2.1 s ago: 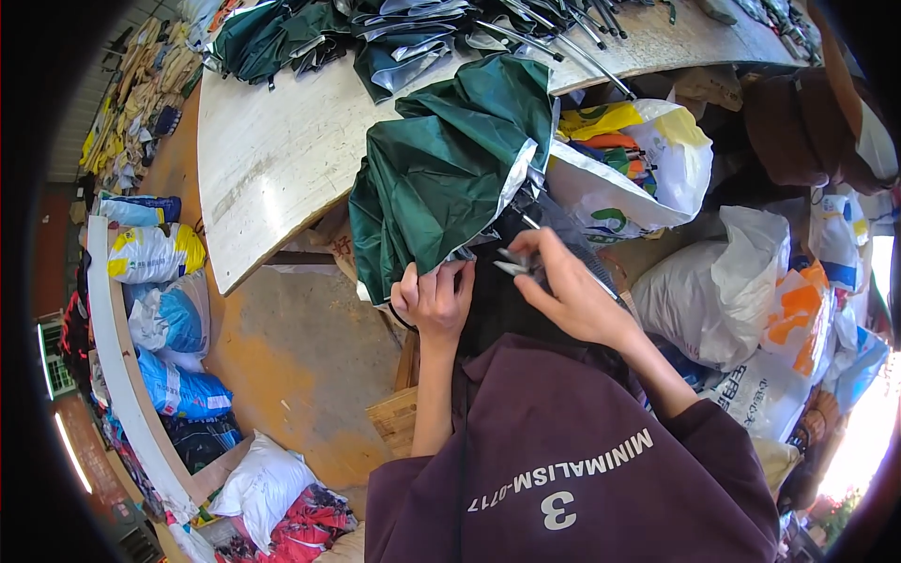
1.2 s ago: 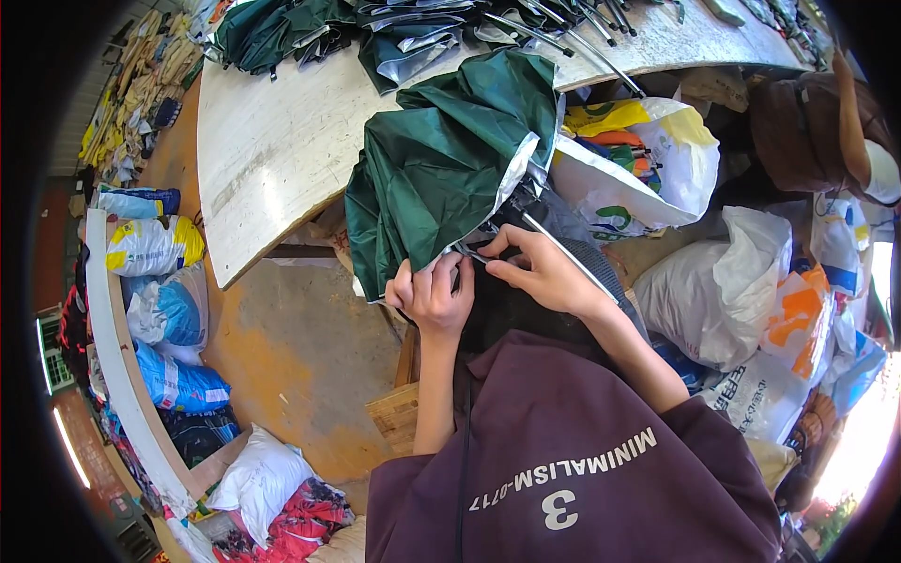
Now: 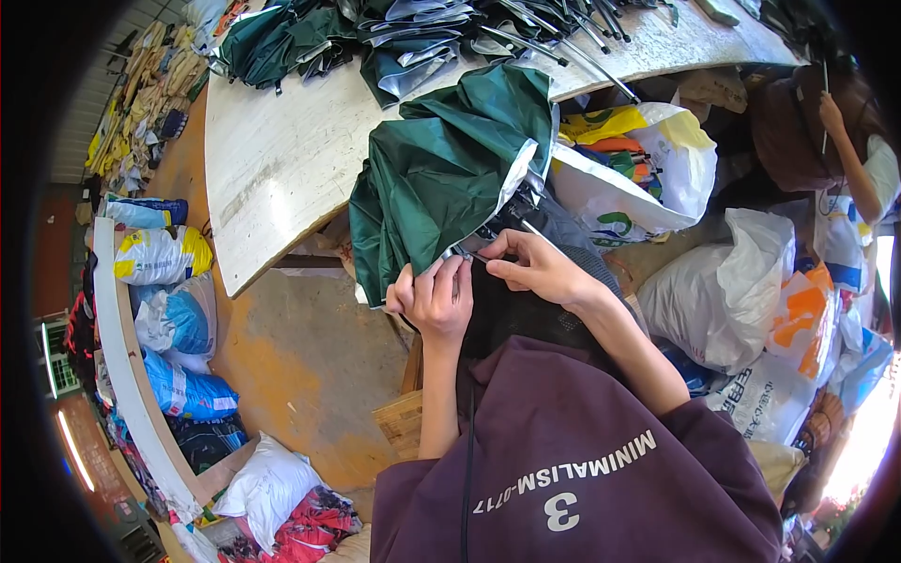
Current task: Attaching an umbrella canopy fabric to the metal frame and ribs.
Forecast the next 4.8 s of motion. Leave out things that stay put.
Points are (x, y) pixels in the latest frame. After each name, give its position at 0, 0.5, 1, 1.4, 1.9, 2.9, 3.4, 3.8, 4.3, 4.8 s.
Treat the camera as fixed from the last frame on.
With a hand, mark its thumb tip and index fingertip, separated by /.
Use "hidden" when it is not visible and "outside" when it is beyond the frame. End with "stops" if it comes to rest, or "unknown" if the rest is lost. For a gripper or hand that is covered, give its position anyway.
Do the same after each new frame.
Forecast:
green folding umbrella with silver lining: (455, 180) (451, 177) (453, 166) (456, 160) (462, 163) (467, 166) (464, 170) (462, 168) (463, 173) (458, 159)
small metal thread snips: (491, 258) (506, 278) (561, 262) (571, 237) (566, 246) (567, 276) (500, 247) (524, 251) (552, 256) (555, 288)
left hand: (460, 263)/(456, 259) (457, 266)/(454, 263) (453, 255)/(450, 250) (456, 255)/(461, 242) (481, 247)/(472, 239) (475, 252)/(464, 244) (474, 253)/(468, 248) (473, 252)/(467, 247) (476, 255)/(467, 253) (462, 233)/(452, 221)
right hand: (490, 270)/(485, 264) (497, 288)/(486, 262) (551, 276)/(542, 250) (552, 261)/(526, 229) (542, 265)/(518, 234) (558, 281)/(547, 234) (508, 260)/(509, 233) (497, 247)/(503, 230) (545, 267)/(552, 246) (534, 311)/(520, 270)

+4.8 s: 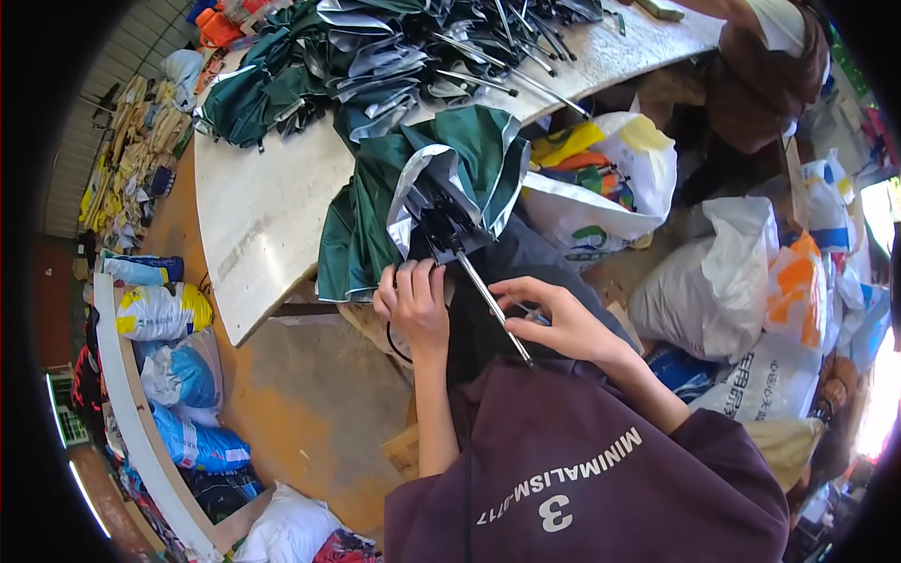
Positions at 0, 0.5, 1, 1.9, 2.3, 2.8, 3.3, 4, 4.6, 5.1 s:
green folding umbrella with silver lining: (425, 204) (438, 209) (436, 210) (435, 207) (432, 205) (422, 207) (430, 195) outside (361, 24) (333, 27)
small metal thread snips: (527, 308) (534, 315) (542, 286) (517, 246) (519, 251) (564, 307) (568, 193) (551, 6) (494, 28) (600, 174)
left hand: (439, 271)/(429, 261) (476, 277)/(456, 261) (480, 273)/(458, 262) (483, 272)/(458, 262) (483, 276)/(460, 267) (485, 272)/(462, 263) (492, 286)/(473, 267) (392, 367)/(372, 359) (333, 196)/(329, 187) (319, 125)/(319, 138)
right hand: (509, 332)/(493, 297) (520, 335)/(509, 302) (540, 303)/(535, 280) (517, 257)/(519, 243) (520, 261)/(521, 249) (550, 316)/(549, 290) (545, 349)/(536, 345) outside (487, 32)/(481, 27) (587, 183)/(573, 173)

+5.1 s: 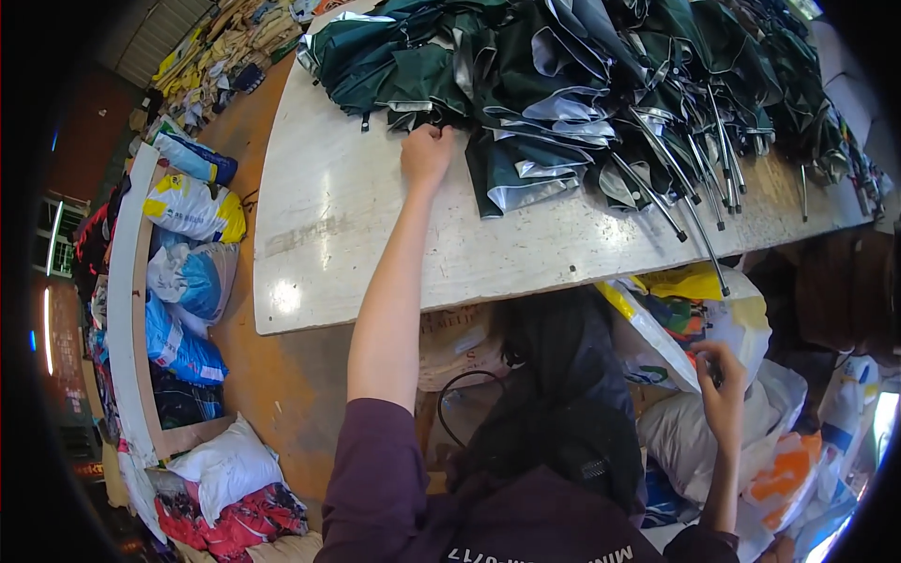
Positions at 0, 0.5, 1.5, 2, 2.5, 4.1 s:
green folding umbrella with silver lining: (427, 84) (395, 213) (454, 318) (457, 314) (456, 314) (474, 321)
small metal thread snips: (712, 369) (646, 435) hidden hidden hidden hidden
left hand: (444, 130)/(437, 142) (391, 280)/(388, 285) (477, 380)/(466, 378) (477, 377)/(466, 377) (478, 378)/(467, 377) (474, 385)/(463, 392)
right hand: (697, 369)/(692, 353) (629, 437)/(620, 424) (482, 355)/(478, 366) (479, 356)/(476, 366) (477, 362)/(475, 368) (469, 364)/(474, 387)

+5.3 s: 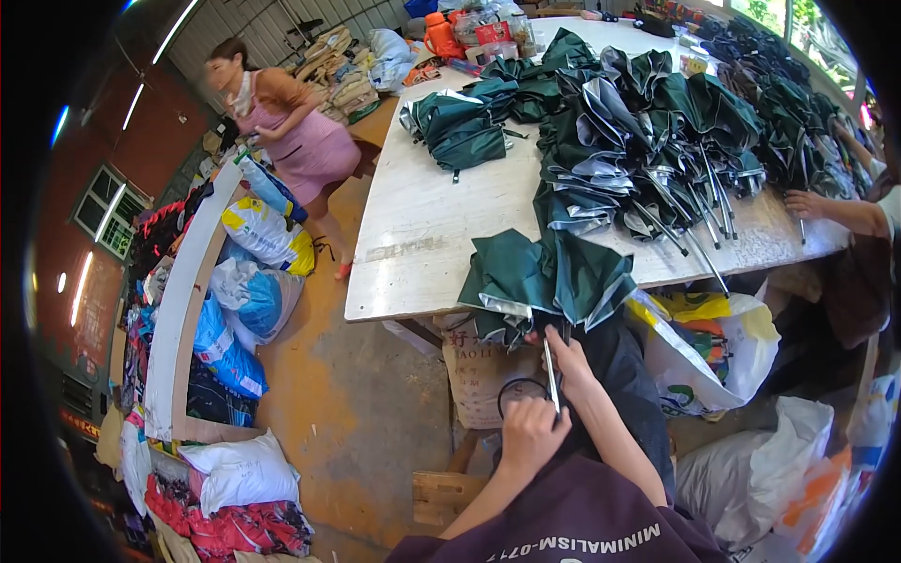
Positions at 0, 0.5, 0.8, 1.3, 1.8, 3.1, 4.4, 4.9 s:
green folding umbrella with silver lining: (545, 284) (552, 284) (573, 282) (578, 206) (566, 303) (586, 321) stops
small metal thread snips: hidden hidden hidden (654, 365) (621, 387) (644, 419) (560, 374) (551, 384)
left hand: (562, 409)/(551, 416) (575, 437)/(559, 442) (590, 445)/(578, 442) (571, 434)/(570, 438) (572, 423)/(575, 421) (517, 382)/(521, 378) (525, 388)/(517, 397) (525, 388)/(516, 394)
right hand: (544, 333)/(531, 351) (553, 349)/(536, 348) (567, 386)/(554, 371) (641, 364)/(645, 322) (620, 395)/(620, 360) (634, 422)/(635, 399) (548, 381)/(551, 373) (546, 392)/(545, 383)

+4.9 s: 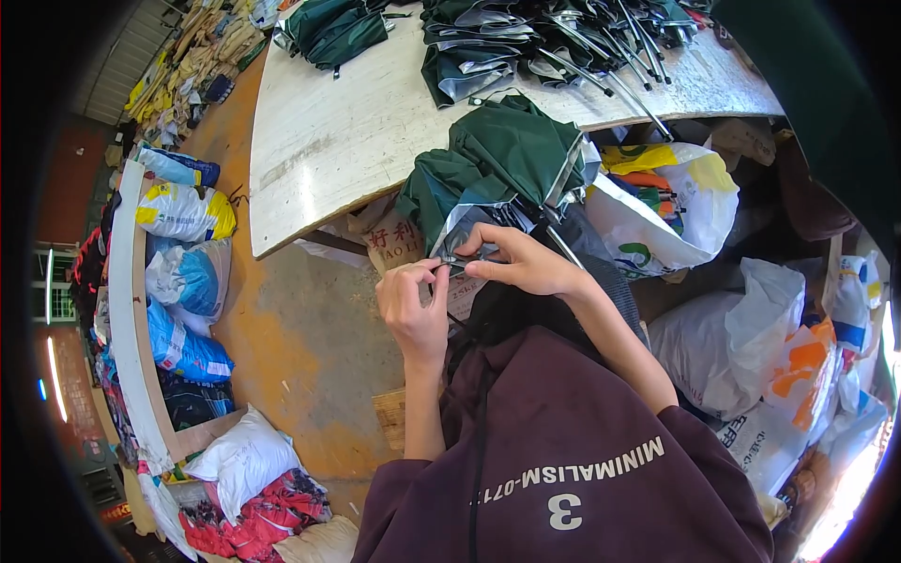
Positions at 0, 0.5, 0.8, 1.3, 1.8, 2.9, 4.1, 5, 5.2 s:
green folding umbrella with silver lining: (496, 177) (494, 176) (497, 175) (494, 179) (493, 182) (514, 177) (510, 182) stops
small metal thread snips: (472, 259) (471, 260) (489, 250) (603, 269) (603, 275) (633, 253) (625, 262) (632, 256) (627, 269)
left hand: (443, 270)/(432, 280) (443, 270)/(433, 278) (426, 269)/(418, 277) (417, 267)/(407, 264) (408, 275)/(403, 263) (429, 268)/(426, 267) (395, 337)/(399, 284) (605, 454)/(624, 445) (609, 350)/(620, 340)
right hand: (468, 270)/(465, 260) (469, 270)/(468, 264) (481, 262)/(480, 253) (587, 278)/(586, 261) (590, 281)/(588, 268) (612, 260)/(608, 258) (609, 261)/(606, 258) (609, 262)/(605, 260) (609, 271)/(606, 265)

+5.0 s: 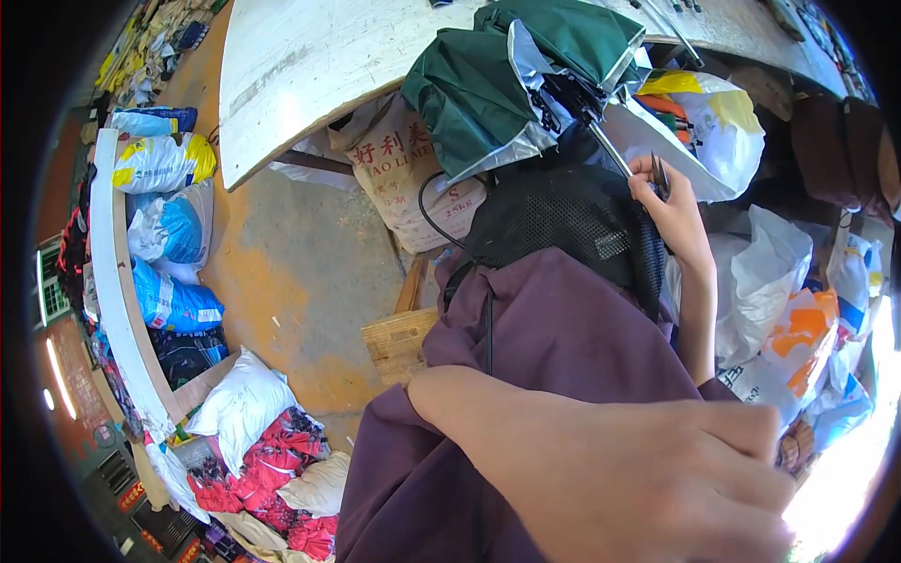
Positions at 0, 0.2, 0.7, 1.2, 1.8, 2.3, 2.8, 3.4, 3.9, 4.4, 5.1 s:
green folding umbrella with silver lining: (518, 84) (524, 84) (537, 83) stops
small metal thread snips: (659, 177) (653, 190) (646, 210) (568, 207) (484, 146) (534, 173) (537, 173) (529, 165) (523, 177) (581, 170) (571, 183)
left hand: (639, 411)/(664, 403) (641, 281)/(657, 270) (468, 176)/(472, 163) (479, 173)/(481, 166) (487, 183)/(489, 183) (485, 167)/(491, 161) (483, 169)/(489, 162) (492, 180)/(492, 171) (488, 181)/(483, 174) (496, 181)/(492, 175) (520, 179)/(520, 173)
right hand: (632, 180)/(627, 177) (633, 190)/(629, 183) (630, 209)/(629, 196) (561, 201)/(560, 159) (479, 159)/(474, 149) (526, 181)/(518, 167) (523, 178)/(525, 170) (515, 164)/(520, 165) (512, 180)/(517, 167) (570, 181)/(568, 160) (572, 196)/(572, 169)

